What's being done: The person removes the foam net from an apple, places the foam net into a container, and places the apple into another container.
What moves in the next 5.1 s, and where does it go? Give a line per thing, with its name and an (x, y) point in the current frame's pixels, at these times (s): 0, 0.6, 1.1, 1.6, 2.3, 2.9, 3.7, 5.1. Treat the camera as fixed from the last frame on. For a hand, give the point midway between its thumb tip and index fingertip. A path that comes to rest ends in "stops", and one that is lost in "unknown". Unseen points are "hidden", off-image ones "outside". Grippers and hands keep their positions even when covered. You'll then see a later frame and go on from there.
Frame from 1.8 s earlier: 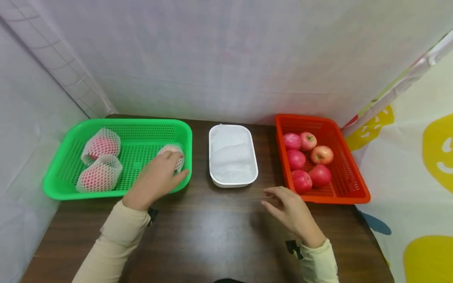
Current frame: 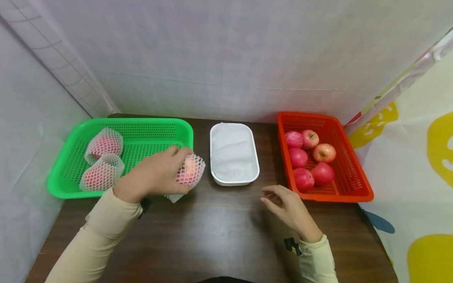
red-yellow apple: (188, 170) (211, 209) (221, 208) (228, 207) (238, 200) (250, 196) (250, 197) (253, 197)
white foam net: (189, 172) (212, 211) (222, 210) (228, 210) (230, 204) (225, 184) (236, 134) (235, 153)
left hand: (189, 170) (212, 208) (221, 207) (227, 205) (226, 196) (213, 176) (223, 133) (231, 143)
right hand: (260, 196) (259, 198) (242, 199) (233, 204) (237, 200) (249, 197) (250, 198) (252, 199)

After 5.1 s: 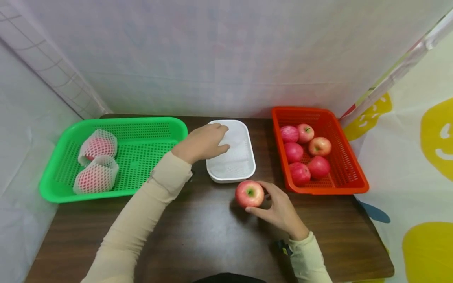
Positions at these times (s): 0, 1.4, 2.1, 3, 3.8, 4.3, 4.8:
red-yellow apple: (250, 194) (335, 173) (330, 175) stops
streaked pink-red apple: (101, 148) (101, 148) (101, 148) (101, 148) (104, 146) (109, 137) (163, 156)
white foam net: (98, 146) (98, 146) (98, 146) (98, 146) (107, 143) (112, 135) (168, 153)
left hand: (226, 140) (193, 183) (192, 183) (165, 163) (107, 146) (112, 145) (165, 153)
right hand: (249, 195) (334, 177) (332, 175) (274, 187) (272, 190) (271, 189) (268, 190)

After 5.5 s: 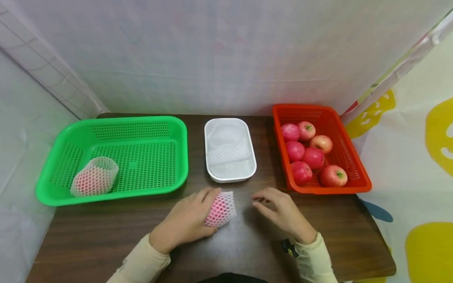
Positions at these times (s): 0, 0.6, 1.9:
streaked pink-red apple: (216, 211) (232, 213) (255, 199)
white foam net: (220, 209) (235, 214) (230, 110)
left hand: (217, 207) (230, 211) (216, 113)
right hand: (251, 202) (231, 213) (254, 200)

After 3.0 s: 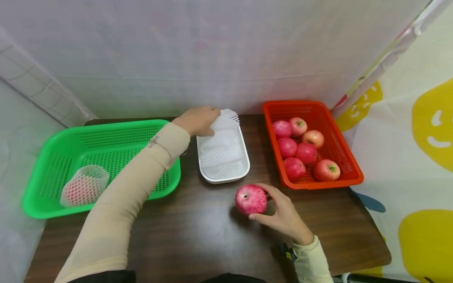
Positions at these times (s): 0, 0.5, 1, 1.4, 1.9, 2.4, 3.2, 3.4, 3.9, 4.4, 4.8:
streaked pink-red apple: (251, 200) (247, 200) (250, 199) (270, 186) (315, 159) (316, 165) (316, 172) (320, 171) stops
white foam net: (226, 120) (215, 123) stops
white foam net: (86, 186) (86, 186) (86, 186) (86, 186) (86, 186) (86, 186) (86, 186) (86, 186) (86, 186) (91, 184) (94, 182)
left hand: (215, 123) (212, 128) (211, 125) (204, 143) (190, 195) (194, 216) (195, 214) (194, 212) (139, 174) (88, 180) (90, 184)
right hand: (250, 200) (248, 200) (251, 198) (271, 187) (311, 160) (314, 165) (304, 168) (290, 175) (275, 181) (272, 184) (272, 185)

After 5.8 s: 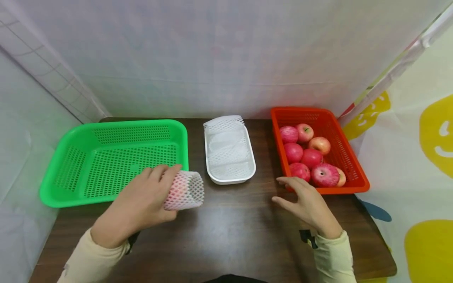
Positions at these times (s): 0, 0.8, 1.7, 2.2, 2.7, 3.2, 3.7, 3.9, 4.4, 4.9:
glossy red apple: (177, 190) (208, 199) (229, 200) (232, 209) (259, 192) (269, 194) stops
white foam net: (184, 190) (214, 200) (231, 203) (232, 211) (229, 201) (230, 124) (234, 127) (234, 136) (234, 135) (228, 133)
left hand: (176, 186) (205, 198) (222, 200) (215, 207) (200, 207) (192, 133) (211, 132) (214, 143) (210, 142) (203, 175)
right hand: (273, 189) (244, 197) (228, 201) (234, 210) (259, 191) (269, 193) stops

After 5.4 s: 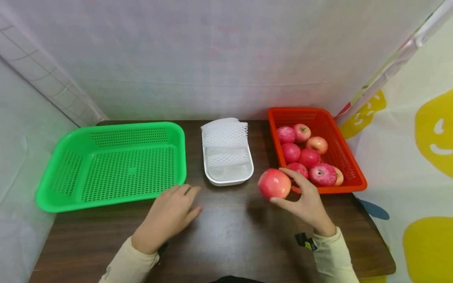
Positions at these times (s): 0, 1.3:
glossy red apple: (275, 185) (304, 138)
right hand: (276, 183) (303, 134)

